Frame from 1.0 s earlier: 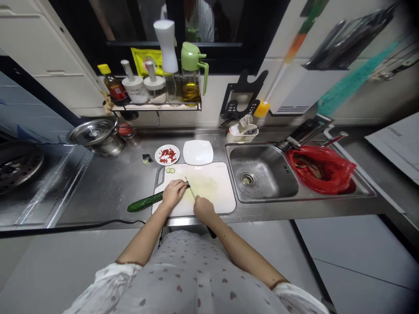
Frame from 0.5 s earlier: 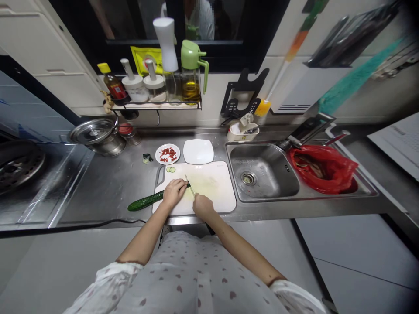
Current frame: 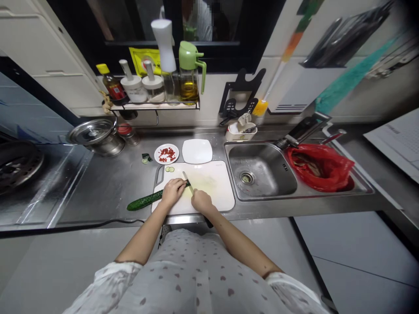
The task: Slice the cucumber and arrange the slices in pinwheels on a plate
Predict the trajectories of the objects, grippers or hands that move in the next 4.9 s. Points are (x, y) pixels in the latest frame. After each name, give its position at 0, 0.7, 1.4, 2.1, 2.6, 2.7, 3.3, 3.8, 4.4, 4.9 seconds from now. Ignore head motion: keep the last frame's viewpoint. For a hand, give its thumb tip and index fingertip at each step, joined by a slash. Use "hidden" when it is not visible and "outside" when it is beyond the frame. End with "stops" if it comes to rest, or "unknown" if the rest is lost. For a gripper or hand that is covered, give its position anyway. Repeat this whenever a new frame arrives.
kitchen knife with black handle: (190, 185) (202, 188) (210, 194) (209, 190) (210, 189) (210, 189) (209, 188) (210, 178) (192, 182) (189, 182)
thin cucumber slice: hidden (199, 182) (200, 184) (174, 170) stops
left hand: (185, 184)/(187, 183) (185, 179)/(185, 175) (199, 183)/(200, 182) (172, 171)/(171, 169) (172, 172)/(173, 170) (172, 172)/(174, 170) (172, 170)/(174, 169) (174, 174)/(174, 173) (185, 184)/(186, 183) (185, 184)/(187, 182)
right hand: (195, 196)/(194, 195) (209, 196)/(208, 191) (212, 201)/(212, 189) (216, 199)/(217, 190) (216, 198)/(216, 191) (216, 198)/(216, 190) (216, 197)/(216, 190) (215, 190)/(213, 190) (197, 191)/(197, 191) (196, 193)/(195, 193)

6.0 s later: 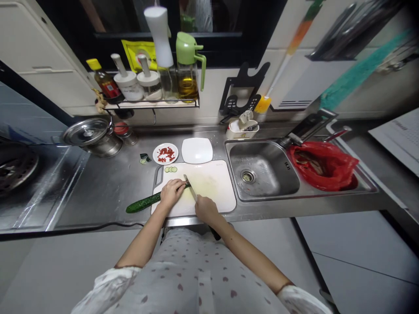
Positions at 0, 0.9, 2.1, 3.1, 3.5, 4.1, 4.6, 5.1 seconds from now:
kitchen knife with black handle: (192, 191) (186, 181) (190, 188) (193, 196) (199, 201) (206, 192) (210, 196) (211, 192)
thin cucumber slice: hidden hidden hidden hidden hidden (200, 183) (199, 183) (188, 175)
left hand: (184, 185)/(187, 183) (184, 186)/(187, 184) (184, 185)/(187, 184) (184, 185)/(186, 184) (184, 185)/(186, 183) (186, 181)/(187, 176) (198, 184)/(199, 180) (186, 175)/(185, 175)
right hand: (199, 203)/(197, 202) (192, 193)/(190, 190) (196, 201)/(193, 198) (200, 208)/(197, 207) (208, 213)/(205, 213) (214, 204)/(215, 194) (214, 206)/(215, 193) (218, 204)/(219, 193)

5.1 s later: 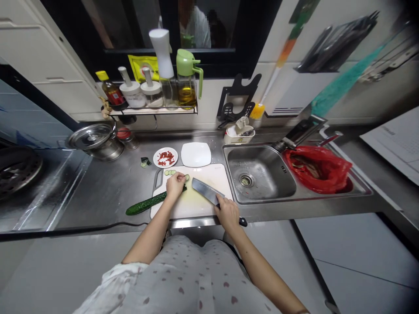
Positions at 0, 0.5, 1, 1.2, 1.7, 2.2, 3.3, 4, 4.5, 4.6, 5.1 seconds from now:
kitchen knife with black handle: (209, 194) (210, 193) (210, 194) (210, 194) (200, 188) (190, 186) (187, 184) (192, 196) (190, 192) (189, 192) (191, 195)
thin cucumber slice: (187, 177) (175, 173) stops
left hand: (185, 177)/(184, 177) (173, 174)/(172, 171) (173, 173)/(174, 171) (173, 172)/(174, 171) (182, 186)/(183, 185) stops
right hand: (217, 206)/(217, 194) (217, 205)/(218, 195) (216, 205)/(217, 195) (216, 205)/(217, 195) (206, 198)/(205, 200) (196, 197)/(196, 198) (193, 196)/(192, 195) (199, 207)/(197, 208) stops

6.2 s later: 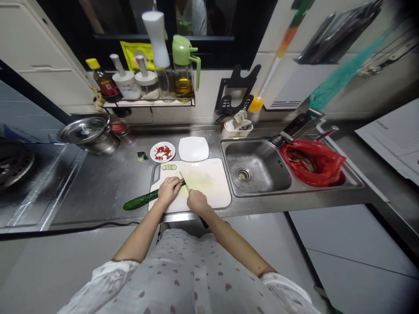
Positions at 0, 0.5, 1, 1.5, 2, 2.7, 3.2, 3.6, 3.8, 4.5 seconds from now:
kitchen knife with black handle: (186, 185) (190, 192) (186, 185) (187, 186) (191, 195) (203, 186) (201, 187) (207, 194) (208, 194) (210, 187)
thin cucumber slice: hidden hidden hidden hidden hidden (194, 177) (194, 177) (195, 184) (196, 186) (176, 167)
left hand: (181, 183)/(183, 181) (181, 182)/(183, 181) (181, 182)/(183, 181) (181, 182)/(183, 181) (181, 182)/(183, 181) (180, 182)/(182, 179) (185, 180)/(186, 175) (196, 183)/(197, 181) (196, 184)/(196, 183) (173, 167)/(174, 164)
right hand: (192, 198)/(189, 196) (197, 205)/(194, 204) (192, 197)/(190, 196) (193, 198)/(191, 196) (199, 208)/(197, 207) (211, 194)/(210, 193) (207, 197)/(207, 186) (212, 202)/(211, 191) (214, 203)/(213, 193) (217, 199)/(218, 190)

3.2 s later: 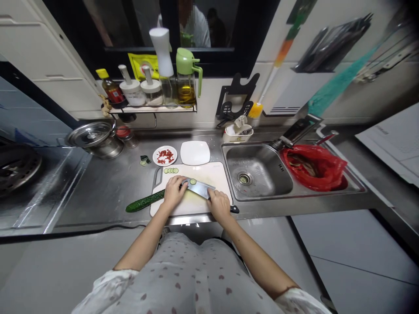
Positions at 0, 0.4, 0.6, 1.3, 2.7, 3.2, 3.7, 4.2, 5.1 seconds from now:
kitchen knife with black handle: (202, 190) (209, 197) (209, 197) (211, 191) (204, 184) (190, 185) (188, 185) (185, 181) (190, 192)
thin cucumber slice: (193, 181) (196, 188) (198, 189) (178, 170) stops
left hand: (187, 183)/(187, 179) (198, 187)/(198, 184) (198, 187)/(197, 186) (175, 171)/(175, 168) (183, 185)/(184, 183) stops
right hand: (208, 200)/(208, 189) (213, 206)/(212, 194) (215, 207)/(214, 197) (218, 202)/(220, 194) (207, 195)/(206, 196) (194, 195)/(194, 197) (193, 195)/(193, 196) (191, 193)/(191, 193) (196, 203)/(195, 203)

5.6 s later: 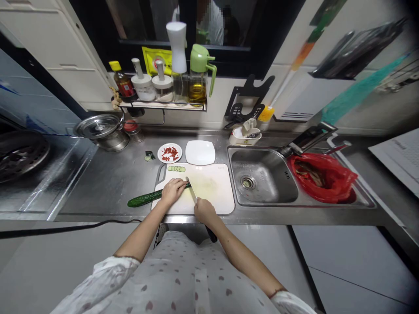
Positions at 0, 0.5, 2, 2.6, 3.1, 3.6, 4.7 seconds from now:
kitchen knife with black handle: (192, 192) (191, 188) (191, 189) (194, 197) (190, 189) (192, 193) (207, 194)
right hand: (198, 205)/(196, 204) (196, 201)/(195, 200) (196, 203)/(194, 202) (200, 210)/(198, 210) (195, 201)/(193, 199) (197, 206)/(195, 205) (216, 206)/(213, 201)

